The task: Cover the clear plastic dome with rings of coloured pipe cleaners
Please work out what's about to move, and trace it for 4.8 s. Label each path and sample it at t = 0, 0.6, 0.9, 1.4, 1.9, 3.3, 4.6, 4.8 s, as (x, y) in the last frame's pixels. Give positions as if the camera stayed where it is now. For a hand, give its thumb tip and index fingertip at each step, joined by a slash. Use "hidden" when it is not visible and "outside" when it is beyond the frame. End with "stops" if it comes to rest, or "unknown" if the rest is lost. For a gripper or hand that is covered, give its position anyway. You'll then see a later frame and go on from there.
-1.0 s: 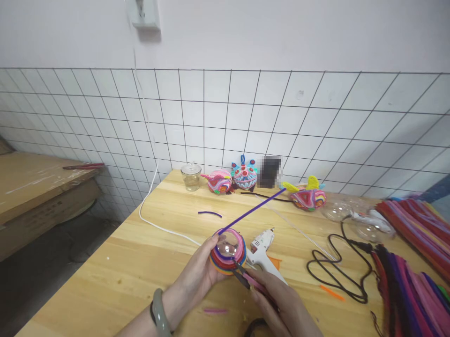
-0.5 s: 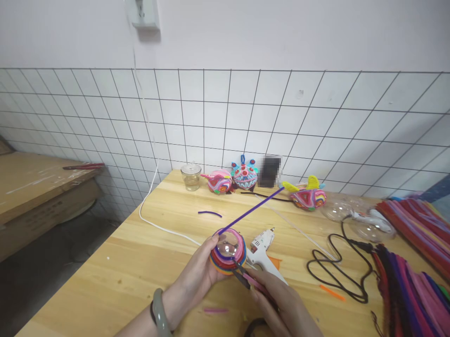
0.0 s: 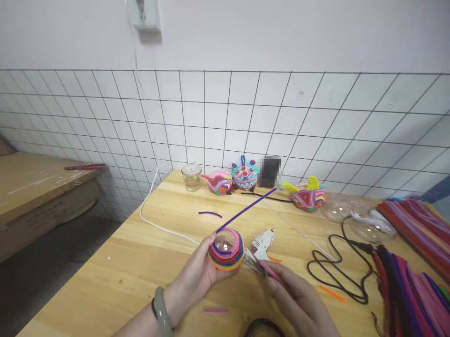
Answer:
clear plastic dome wrapped in coloured pipe cleaners: (226, 249) (228, 251) (232, 257) (238, 270) (237, 258) (253, 268) (246, 279) (246, 281)
yellow and black thread snips: (257, 266) (293, 255) (291, 252) (297, 260) (307, 272) stops
left hand: (218, 235)/(235, 239) (220, 236)/(231, 235) (227, 243)/(235, 242) (245, 273)/(240, 246) (229, 247)/(236, 242) (244, 277)/(241, 242) (245, 285)/(238, 256) (248, 298)/(242, 261)
right hand: (265, 275)/(254, 263) (298, 260)/(295, 265) (293, 254)/(291, 251) (281, 279)/(269, 262) (259, 298)/(269, 259) (253, 291)/(268, 240) (254, 314)/(260, 244) (277, 297)/(271, 242)

